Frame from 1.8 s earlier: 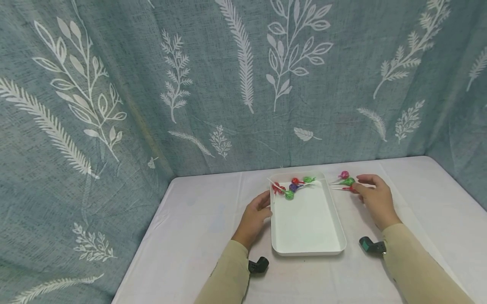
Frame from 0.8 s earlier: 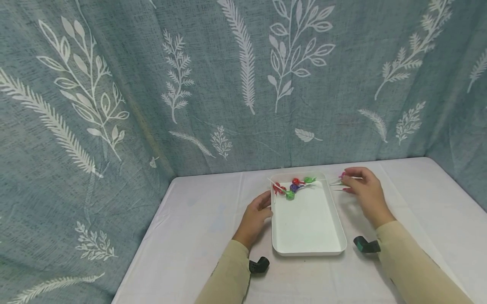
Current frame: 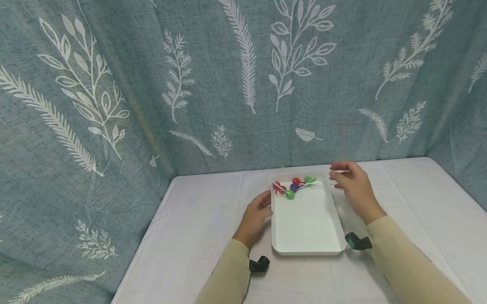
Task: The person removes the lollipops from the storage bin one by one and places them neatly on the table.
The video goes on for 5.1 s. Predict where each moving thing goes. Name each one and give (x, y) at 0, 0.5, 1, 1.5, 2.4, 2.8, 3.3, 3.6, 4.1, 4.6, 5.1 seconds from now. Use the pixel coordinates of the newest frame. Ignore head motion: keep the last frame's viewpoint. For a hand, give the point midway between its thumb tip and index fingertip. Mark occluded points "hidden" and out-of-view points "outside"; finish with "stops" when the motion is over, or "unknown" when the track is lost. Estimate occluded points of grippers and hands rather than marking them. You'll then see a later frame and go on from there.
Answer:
right hand: (319, 167) (308, 165) (292, 177) (284, 175) (278, 194) (276, 200) (275, 203) (276, 201) (278, 198) (277, 199) (274, 191)

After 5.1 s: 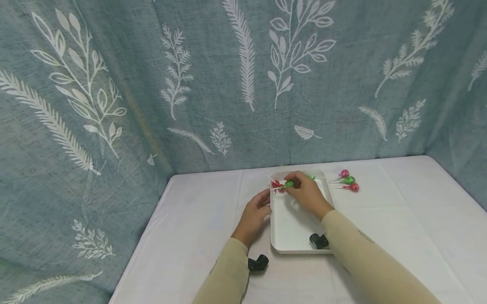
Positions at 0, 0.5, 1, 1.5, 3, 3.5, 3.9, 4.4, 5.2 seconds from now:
green lollipop: (289, 184) (299, 181) (310, 177) (316, 172) (343, 183) (349, 192) (350, 193) (356, 196) (356, 194)
right hand: (275, 183) (285, 180) (295, 175) (301, 171) (326, 180) (332, 187) (336, 188) (341, 192) (344, 190)

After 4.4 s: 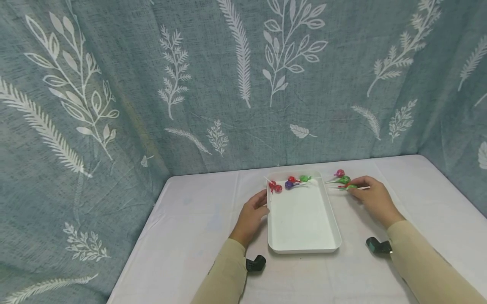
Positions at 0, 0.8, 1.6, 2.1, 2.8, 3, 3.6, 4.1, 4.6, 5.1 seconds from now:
right hand: (336, 185) (338, 184) (340, 184) (340, 182) (338, 174) (334, 173) (319, 170) (307, 171) (299, 166) (285, 171)

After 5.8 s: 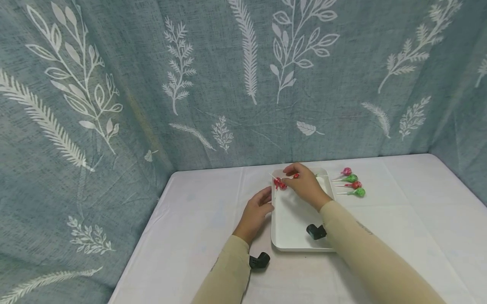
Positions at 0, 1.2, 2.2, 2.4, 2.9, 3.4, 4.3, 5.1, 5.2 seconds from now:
red lollipop: (283, 186) (284, 181) (287, 183) (287, 180) (286, 173) (288, 170) (303, 171) (314, 169) (316, 167)
right hand: (273, 174) (269, 181) (271, 184) (271, 182) (274, 174) (275, 171) (292, 171) (301, 167) (303, 166)

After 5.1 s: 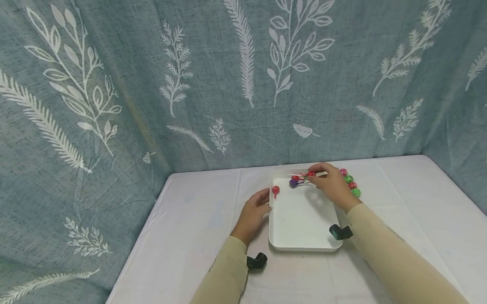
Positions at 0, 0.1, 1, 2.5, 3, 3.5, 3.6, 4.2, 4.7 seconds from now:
red lollipop: (310, 175) (312, 174) (335, 177) (356, 194) (358, 198) stops
right hand: (297, 173) (299, 172) (319, 174) (340, 190) (342, 194) (342, 197) (343, 197) (344, 192) (345, 185)

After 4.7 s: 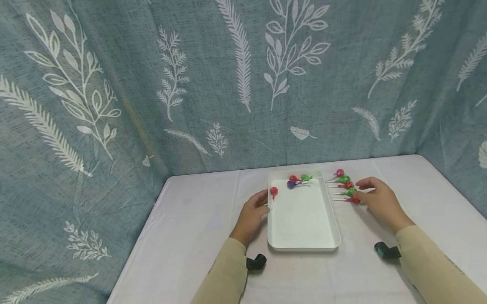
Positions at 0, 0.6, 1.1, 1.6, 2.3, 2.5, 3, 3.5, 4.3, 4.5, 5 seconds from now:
right hand: (342, 187) (335, 176) (329, 174) (317, 173) (298, 174) (295, 172) (279, 171) (266, 178) (263, 189) (263, 190) (265, 195)

